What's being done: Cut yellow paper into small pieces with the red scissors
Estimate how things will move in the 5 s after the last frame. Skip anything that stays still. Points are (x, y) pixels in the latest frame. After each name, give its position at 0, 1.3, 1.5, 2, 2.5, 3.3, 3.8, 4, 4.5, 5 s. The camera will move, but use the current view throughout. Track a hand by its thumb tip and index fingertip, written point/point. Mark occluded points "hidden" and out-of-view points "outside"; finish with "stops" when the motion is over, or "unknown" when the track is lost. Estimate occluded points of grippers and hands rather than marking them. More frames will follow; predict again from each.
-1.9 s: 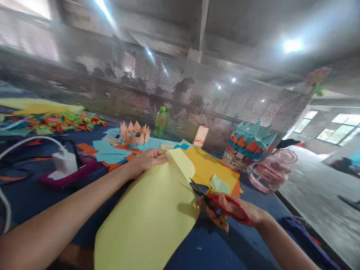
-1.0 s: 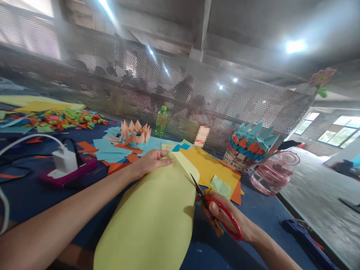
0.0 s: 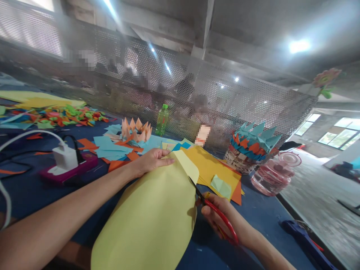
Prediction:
large pale yellow paper sheet: (152, 214) (151, 220) (150, 220) (150, 220) (150, 221) (153, 223) (154, 223) (153, 224) (154, 228) (153, 228)
left hand: (177, 161)/(180, 161) (183, 165)/(183, 169) (183, 166)/(183, 170) (181, 166)/(182, 170) (182, 166)/(183, 170) (183, 170)/(186, 175) (184, 172)/(186, 176) (184, 171)/(184, 177) (187, 177)/(187, 185) (186, 177)/(187, 184)
right hand: (200, 205)/(204, 212) (202, 215)/(203, 215) (201, 214)/(203, 215) (195, 213)/(204, 215) (201, 215)/(204, 218) (197, 211)/(204, 213) (193, 213)/(202, 213) (195, 214)/(201, 213) (196, 215)/(199, 214) (195, 211)/(200, 213)

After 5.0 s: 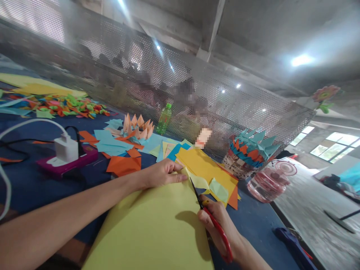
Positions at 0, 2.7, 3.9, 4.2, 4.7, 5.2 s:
red-handled scissors: (206, 212) (208, 211) (254, 209) (256, 219) stops
small pale yellow paper strip: hidden hidden (213, 189) (213, 189) (212, 205) (211, 202)
left hand: (189, 178)/(188, 185) (195, 184)/(187, 198) (187, 165)/(180, 175) (186, 168)/(178, 177) (186, 168)/(178, 178) (184, 176)/(180, 182)
right hand: (196, 212)/(200, 215) (198, 208)/(197, 216) (241, 197)/(248, 201) (244, 199)/(241, 191) (215, 190)/(219, 178) (218, 190)/(219, 179)

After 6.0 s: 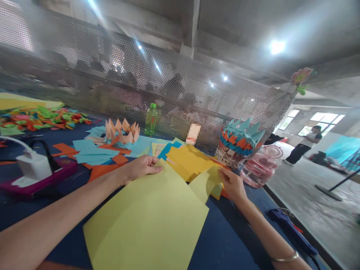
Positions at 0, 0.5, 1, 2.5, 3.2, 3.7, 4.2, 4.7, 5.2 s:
large pale yellow paper sheet: (149, 221) (169, 219) hidden (171, 215) (170, 213) (170, 211) (173, 210) (177, 210) (177, 226)
small pale yellow paper strip: (206, 184) (199, 170) (182, 181) (182, 174) (186, 176) (186, 176) (186, 176) (188, 177) hidden
right hand: (219, 171)/(216, 173) (210, 173)/(211, 178) (203, 179)/(201, 183) (203, 182)/(206, 174) (201, 183)/(198, 180) (201, 184)/(199, 180) (202, 185)/(198, 181) (203, 183)/(201, 180) unknown

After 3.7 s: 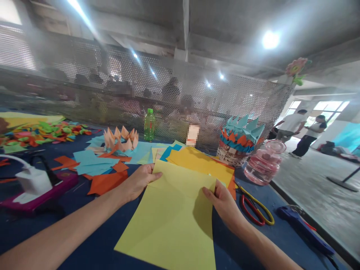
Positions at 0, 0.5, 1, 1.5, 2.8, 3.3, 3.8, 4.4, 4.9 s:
red-handled scissors: (251, 204) (251, 204) (251, 204) (251, 204) (251, 204) (251, 204) (253, 206) (236, 182) (205, 206)
large pale yellow paper sheet: (173, 218) (176, 216) (180, 215) (181, 233) (186, 249) (185, 190) (177, 164) (176, 160) (170, 154)
left hand: (170, 178)/(171, 171) (170, 173)/(170, 172) (170, 175)/(170, 173) (169, 196)/(171, 195) (169, 233)/(174, 234) (167, 180)/(170, 181) (165, 166)/(163, 166) (161, 164)/(162, 163) (158, 161)/(157, 160)

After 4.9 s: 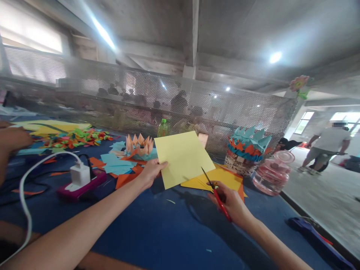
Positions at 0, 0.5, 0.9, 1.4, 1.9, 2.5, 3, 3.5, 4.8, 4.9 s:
red-handled scissors: (217, 197) (195, 208) (204, 217) (208, 211) (210, 212) (206, 213) (207, 214) (206, 212) stops
large pale yellow paper sheet: (182, 158) (179, 157) (180, 155) (178, 148) (185, 151) stops
left hand: (172, 163)/(170, 163) (169, 161)/(167, 161) (169, 160)/(168, 161) (166, 156)/(166, 154) (174, 158)/(171, 152) (173, 158)/(171, 155) (174, 158)/(172, 156) (173, 158)/(172, 154) (173, 158)/(171, 149) (173, 158)/(171, 148)
right hand: (208, 195)/(208, 188) (184, 192)/(189, 194) (194, 190)/(194, 199) (193, 191)/(199, 204) (195, 189)/(198, 200) (194, 192)/(198, 200) (194, 191)/(199, 201) (194, 190)/(199, 201) (191, 193)/(199, 200) (192, 192)/(199, 199)

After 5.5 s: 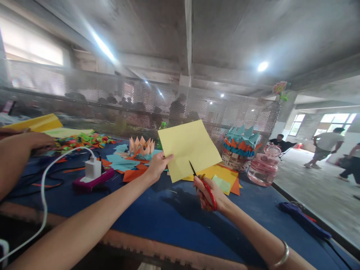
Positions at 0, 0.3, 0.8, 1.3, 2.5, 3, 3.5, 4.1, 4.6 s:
large pale yellow paper sheet: (188, 150) (190, 152) (190, 152) (191, 155) (193, 156) (194, 158) (194, 159) stops
left hand: (177, 155)/(176, 155) (178, 156)/(176, 156) (178, 157)/(176, 158) (178, 159)/(176, 159) (181, 162)/(180, 162) (183, 162)/(181, 163) (184, 164)/(183, 164) stops
right hand: (195, 178)/(194, 188) (194, 178)/(194, 189) (191, 179)/(195, 190) (194, 176)/(194, 189) (198, 174)/(197, 188) stops

